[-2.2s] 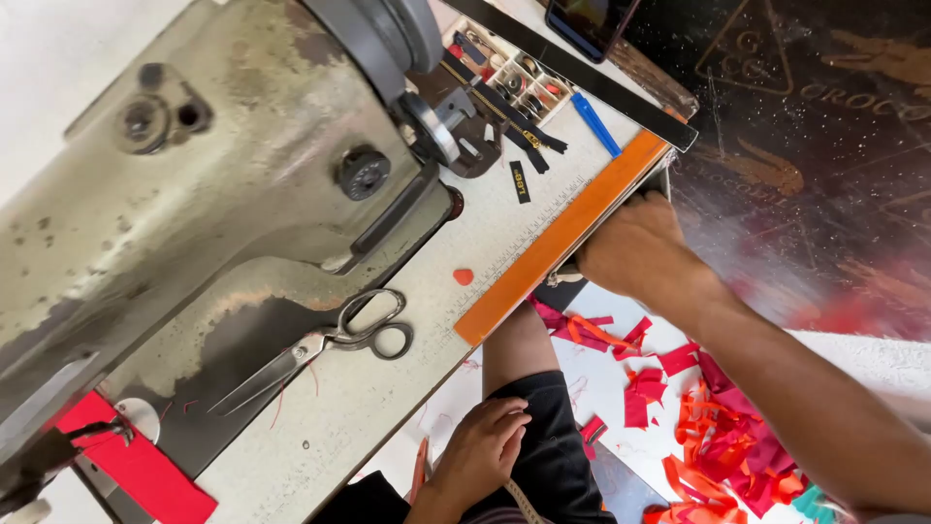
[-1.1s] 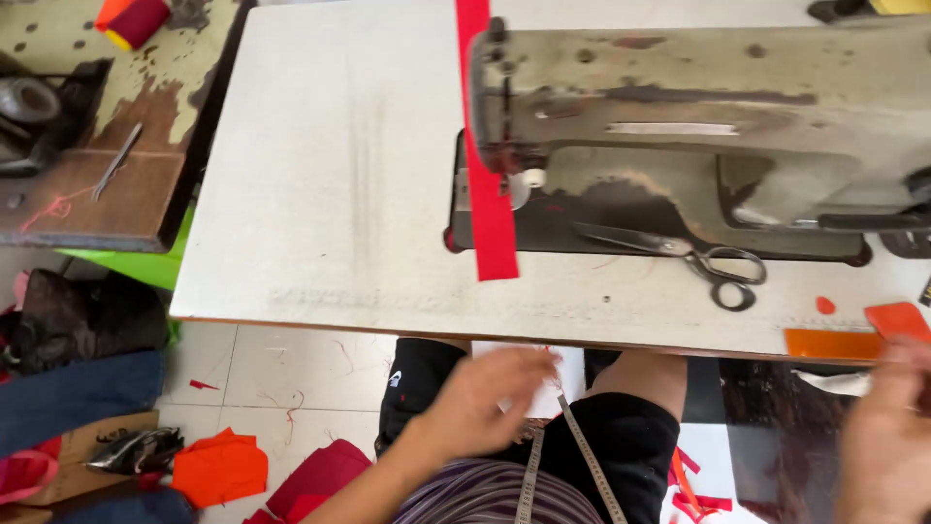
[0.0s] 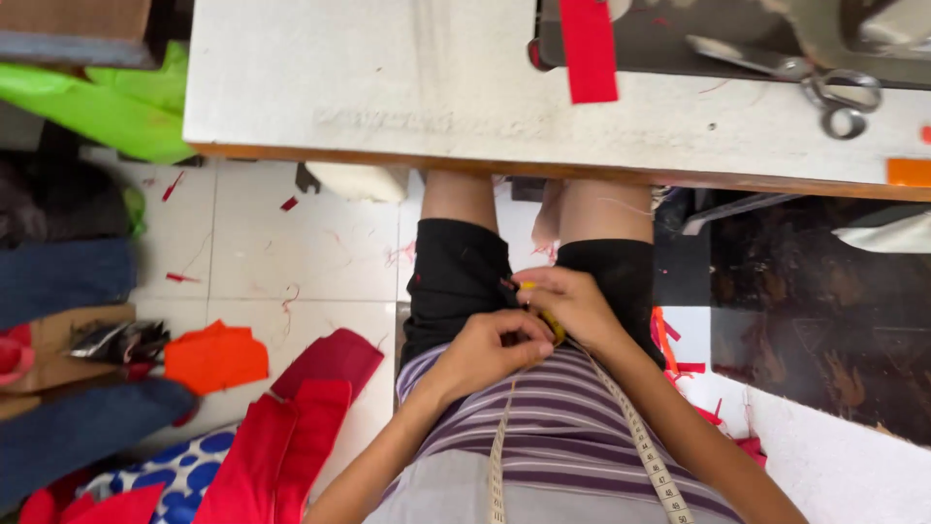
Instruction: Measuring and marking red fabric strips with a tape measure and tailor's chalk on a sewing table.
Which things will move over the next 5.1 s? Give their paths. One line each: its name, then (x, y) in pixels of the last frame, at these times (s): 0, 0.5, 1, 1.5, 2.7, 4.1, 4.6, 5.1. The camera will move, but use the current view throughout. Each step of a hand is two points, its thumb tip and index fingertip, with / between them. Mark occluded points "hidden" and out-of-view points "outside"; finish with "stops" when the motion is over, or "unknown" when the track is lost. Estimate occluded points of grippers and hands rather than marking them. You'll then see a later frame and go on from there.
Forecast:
orange tailor's chalk: outside outside outside outside outside (648, 101) (680, 109) (678, 110)
white and yellow tape measure: (604, 381) (549, 322) (576, 351) (440, 306) (533, 295) (538, 315) (528, 312) (531, 310)
left hand: (547, 342)/(548, 337) (533, 233)/(543, 213) (570, 212)/(583, 246) (482, 86)/(497, 94) (564, 112)/(556, 128) (558, 129)/(555, 127) (552, 131)/(545, 135) (551, 129)/(546, 136)
right hand: (522, 290)/(515, 277) (565, 266)/(551, 253) (566, 290)/(566, 316) (571, 127)/(599, 71) outside (641, 114)/(634, 129) (685, 108)/(666, 98) (685, 108)/(678, 103)

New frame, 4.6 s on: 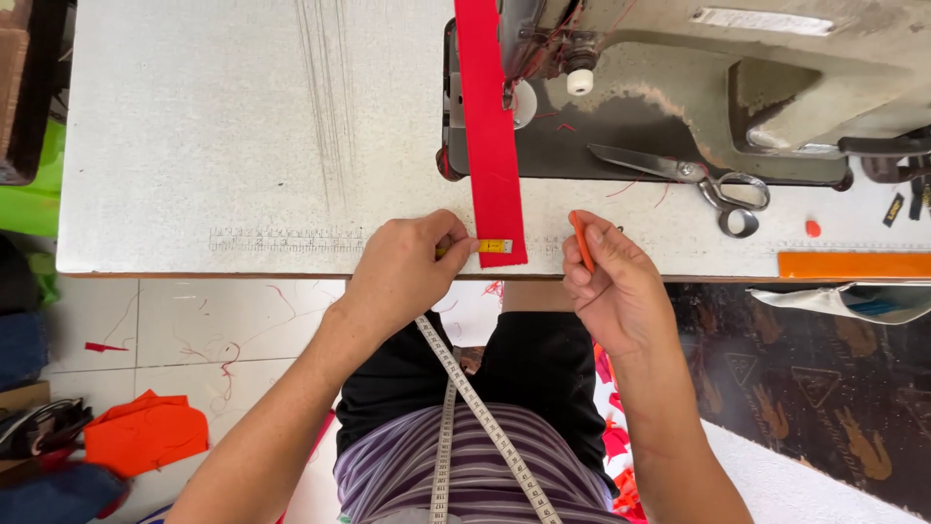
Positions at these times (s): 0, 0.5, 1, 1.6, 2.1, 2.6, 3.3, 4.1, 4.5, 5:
orange tailor's chalk: (582, 242) (578, 247) (570, 285) (612, 331) (733, 370) (773, 419) (774, 419) (779, 419) (772, 416) (794, 413)
white and yellow tape measure: (468, 393) (471, 391) outside stops
metal scissors: (688, 172) (688, 172) (688, 172) (715, 209) (679, 433) (719, 455) (707, 457) (705, 464) (704, 451) (710, 453)
left hand: (466, 249)/(461, 250) (465, 248)/(461, 252) (572, 297)/(584, 274) (574, 319)/(591, 288) (681, 371)/(681, 357) (700, 404)/(717, 397) (701, 400)/(717, 393) (711, 398)/(725, 385) (715, 392)/(730, 387) (730, 387)/(741, 383)
right hand: (591, 229)/(575, 214) (590, 233)/(584, 223) (562, 290)/(569, 261) (689, 183)/(681, 172) (684, 394)/(676, 391) (748, 404)/(733, 402) (726, 407)/(720, 404) (713, 417)/(706, 411) (707, 405)/(706, 396) (722, 399)/(714, 396)

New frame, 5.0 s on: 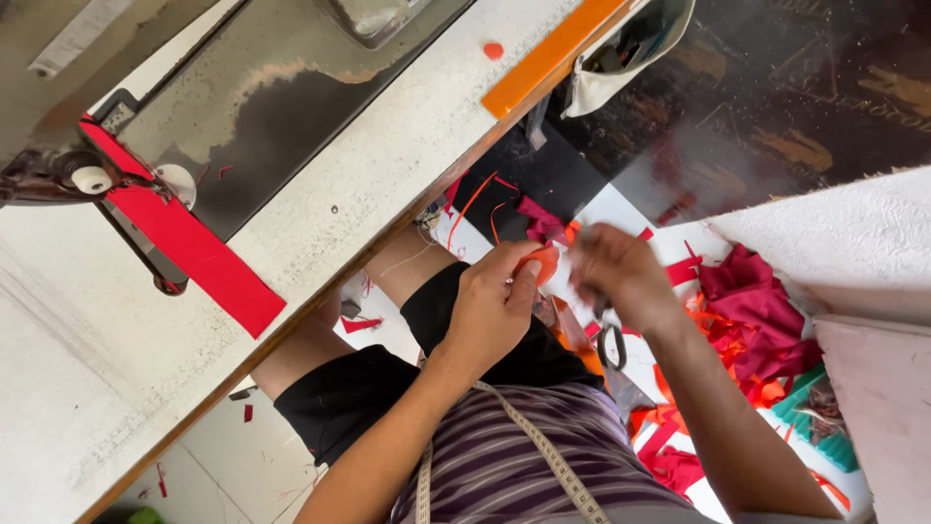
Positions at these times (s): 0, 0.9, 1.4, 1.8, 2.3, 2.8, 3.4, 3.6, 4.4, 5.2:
orange tailor's chalk: (540, 263) (532, 255) (523, 265) (522, 268) (519, 278) (519, 273) (577, 242) (578, 241) (572, 243) (566, 250)
metal scissors: (602, 306) (585, 309) (601, 314) (600, 319) (613, 303) (616, 307) (640, 313) (637, 312) (622, 304) (637, 298)
left hand: (530, 260)/(541, 246) (539, 270)/(548, 245) (524, 260)/(529, 249) (522, 264)/(531, 254) (527, 276)/(536, 257) (528, 270)/(537, 255) (598, 241)/(603, 229) (596, 240)/(600, 230) (585, 242)/(591, 231) (578, 248)/(583, 233)
right hand: (564, 259)/(569, 256) (555, 256)/(549, 263) (583, 257)/(567, 285) (570, 264)/(570, 266) (583, 252)/(582, 252) (582, 258)/(581, 258) (612, 254)/(613, 258) (609, 257)/(610, 261) (611, 240)/(612, 243) (623, 234)/(621, 242)

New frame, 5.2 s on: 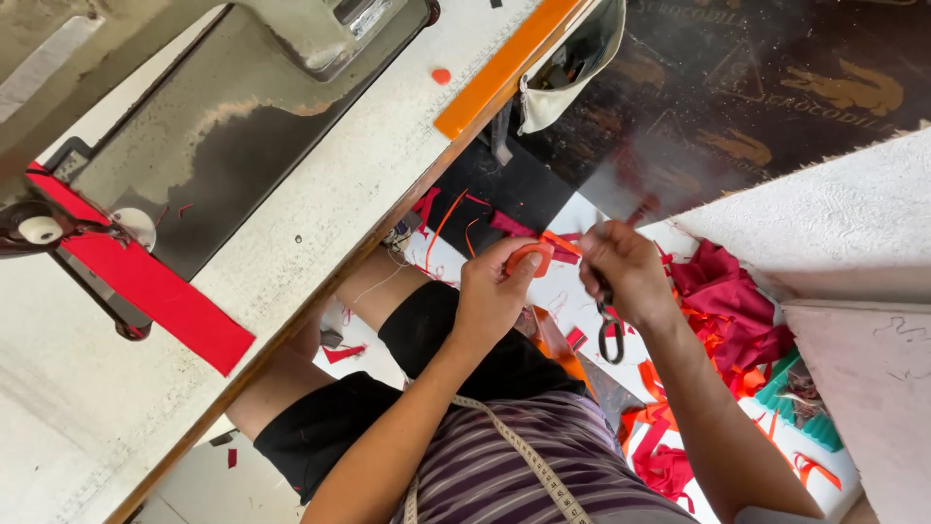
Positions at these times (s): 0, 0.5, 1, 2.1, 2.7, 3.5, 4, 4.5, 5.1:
orange tailor's chalk: (531, 259) (516, 264) (511, 277) (504, 280) (393, 353) (377, 376) (354, 427) (426, 430) (379, 461)
white and yellow tape measure: (527, 453) (527, 453) (527, 453) (527, 453) (527, 453) (411, 503) (364, 513) (387, 514) (287, 522)
metal scissors: (605, 300) (605, 306) (568, 327) (590, 329) (449, 65) hidden hidden (387, 105) (387, 105)
left hand: (542, 257)/(545, 242) (522, 264)/(531, 256) (521, 269)/(528, 261) (503, 285)/(518, 280) (394, 355)/(401, 346) (356, 458)/(380, 494) (288, 484)/(322, 457) (375, 438)/(410, 457) outside
right hand: (585, 239)/(585, 247) (585, 263)/(586, 264) (540, 289)/(542, 290) (573, 257)/(568, 272) (424, 107)/(374, 106) (374, 365)/(369, 375) (350, 421)/(351, 420) (416, 424)/(423, 443) (367, 460)/(373, 477)

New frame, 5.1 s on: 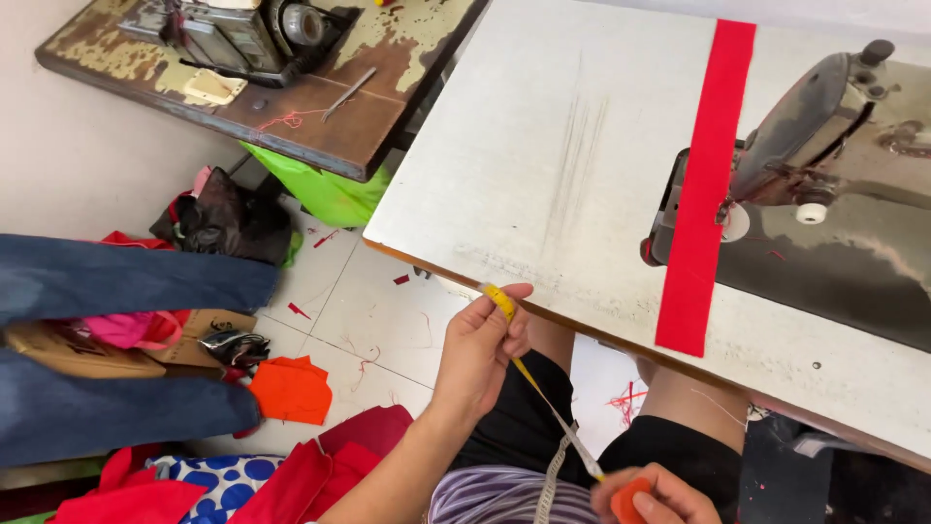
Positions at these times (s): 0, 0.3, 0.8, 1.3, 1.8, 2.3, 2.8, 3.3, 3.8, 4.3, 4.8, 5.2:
orange tailor's chalk: (631, 502) (710, 430) (723, 363) (758, 349) (695, 367) (769, 365) (768, 361) (765, 360) (763, 358) (720, 346) stops
white and yellow tape measure: (560, 437) (568, 461) (596, 437) (586, 441) (612, 436) (608, 443) (607, 442) (605, 442) stops
left hand: (509, 300)/(530, 290) (624, 328)/(643, 319) (677, 343)/(680, 333) (653, 317)/(654, 319) (653, 316)/(647, 320) (650, 314)/(640, 325) (645, 314)/(640, 323) (646, 312)/(639, 325) (645, 312)/(639, 326) (652, 320)/(640, 323) stops
right hand: (632, 491)/(602, 495) (718, 423)/(688, 419) (739, 361)/(717, 361) (763, 348)/(759, 345) (693, 367)/(697, 370) (766, 364)/(762, 359) (765, 362)/(764, 357) (762, 359)/(761, 355) (762, 355)/(759, 353) (719, 335)/(717, 349) stops

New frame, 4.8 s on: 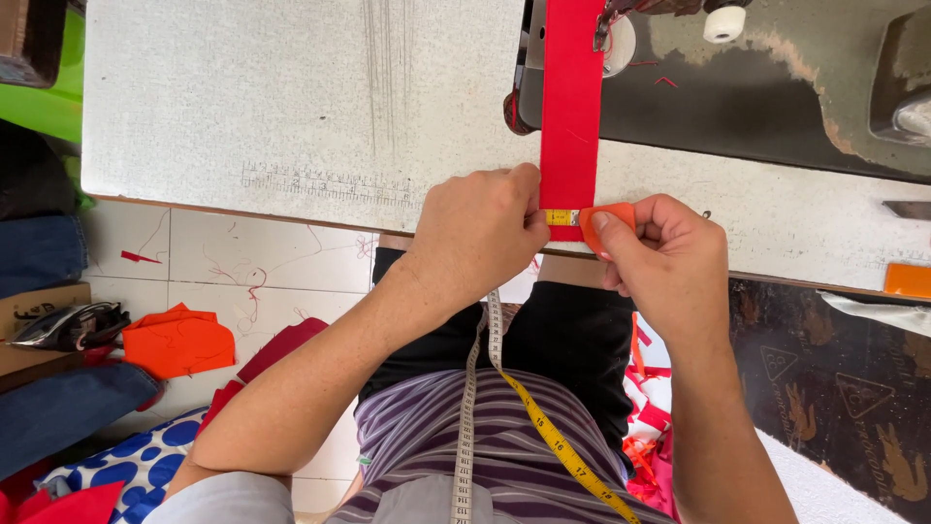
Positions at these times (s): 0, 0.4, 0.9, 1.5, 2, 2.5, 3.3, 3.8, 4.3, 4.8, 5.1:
orange tailor's chalk: (605, 226) (606, 225) (628, 308) (586, 302) (646, 231) (629, 187) (599, 177) (588, 218) (582, 249) (597, 291) (646, 215)
white and yellow tape measure: (496, 364) (494, 365) (475, 376) (449, 412) (480, 341) (483, 331) (473, 335) (459, 342) (507, 414) (511, 328) (479, 335)
left hand: (530, 208)/(518, 219) (530, 206)/(520, 217) (575, 170)/(564, 173) (520, 221)/(518, 221) (520, 158)/(514, 167) (525, 151)/(509, 172) (523, 158)/(512, 168) (569, 131)/(571, 111) (538, 333)/(531, 320) (533, 139)/(524, 147) (536, 139)/(516, 159)
right hand: (602, 216)/(601, 231) (602, 221)/(605, 235) (617, 307)/(626, 331) (571, 295)/(580, 306) (639, 225)/(635, 236) (628, 178)/(625, 194) (598, 168)/(598, 181) (587, 235)/(602, 252) (576, 248)/(578, 255) (585, 284)/(588, 296) (646, 204)/(641, 217)

